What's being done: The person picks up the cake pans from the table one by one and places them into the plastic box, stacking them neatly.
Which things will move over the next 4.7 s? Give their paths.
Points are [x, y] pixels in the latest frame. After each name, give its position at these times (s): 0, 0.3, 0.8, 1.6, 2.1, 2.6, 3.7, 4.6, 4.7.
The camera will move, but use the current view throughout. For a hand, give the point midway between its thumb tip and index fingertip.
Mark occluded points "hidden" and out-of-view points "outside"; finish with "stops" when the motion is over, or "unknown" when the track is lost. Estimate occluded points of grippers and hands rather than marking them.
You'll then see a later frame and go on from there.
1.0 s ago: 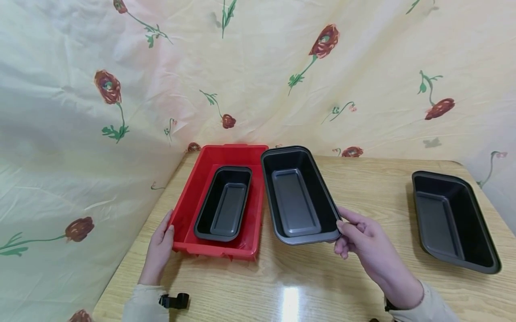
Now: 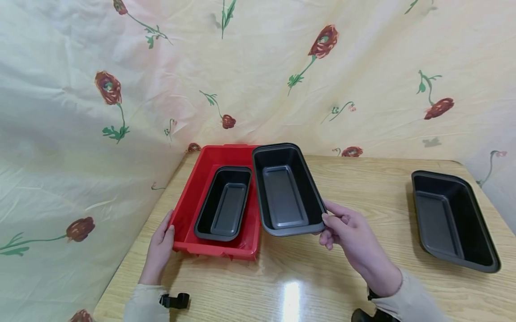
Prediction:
black loaf cake pan: [288, 190] [282, 189] [274, 190] [253, 194] [243, 197] [238, 196] [226, 198] stops
right hand: [327, 207] [322, 206] [313, 207] [289, 210] [277, 211] [268, 209] [255, 209] [250, 209] [250, 209]

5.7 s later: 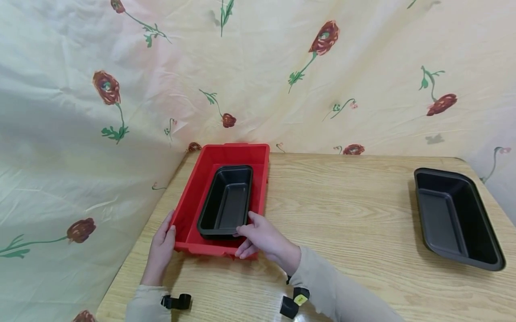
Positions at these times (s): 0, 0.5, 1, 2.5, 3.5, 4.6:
right hand: [251, 220] [252, 224] [257, 225] [304, 223] [348, 221] [411, 219]

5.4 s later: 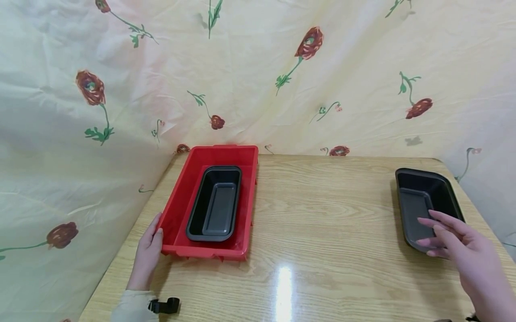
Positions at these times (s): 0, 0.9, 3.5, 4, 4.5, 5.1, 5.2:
right hand: [439, 217] [487, 229] [472, 245] [471, 244] stops

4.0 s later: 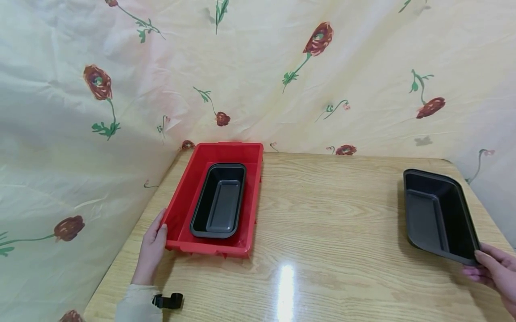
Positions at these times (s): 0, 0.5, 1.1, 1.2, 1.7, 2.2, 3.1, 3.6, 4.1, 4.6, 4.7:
black loaf cake pan: [440, 216] [440, 216] [437, 216] [437, 215] [431, 212] [425, 208] [408, 204] [393, 202] [386, 201] [369, 198] [364, 198]
right hand: [483, 248] [483, 245] [482, 247] [481, 246] [477, 245] [473, 240] [454, 235] [440, 231] [433, 228] [414, 224] [409, 223]

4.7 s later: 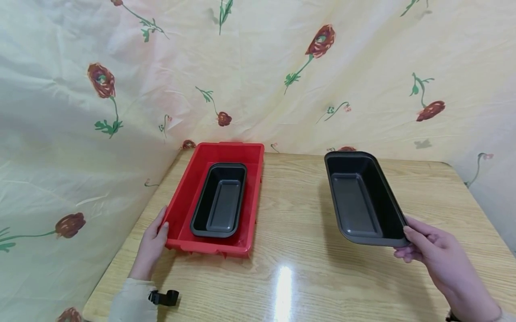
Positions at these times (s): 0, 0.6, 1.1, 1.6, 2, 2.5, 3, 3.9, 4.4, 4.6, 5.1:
black loaf cake pan: [364, 199] [337, 194] [323, 192] [312, 190] [302, 190] [287, 187] [276, 188] [252, 188] [241, 187] [237, 188] [229, 191]
right hand: [409, 224] [380, 217] [366, 214] [352, 210] [343, 208] [326, 205] [311, 204] [286, 203] [273, 201] [268, 201] [259, 203]

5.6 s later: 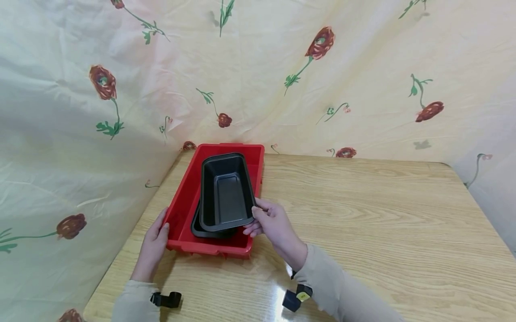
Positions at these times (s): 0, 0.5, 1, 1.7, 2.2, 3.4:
right hand: [257, 203] [254, 205] [249, 207] [241, 208] [244, 217] [269, 224]

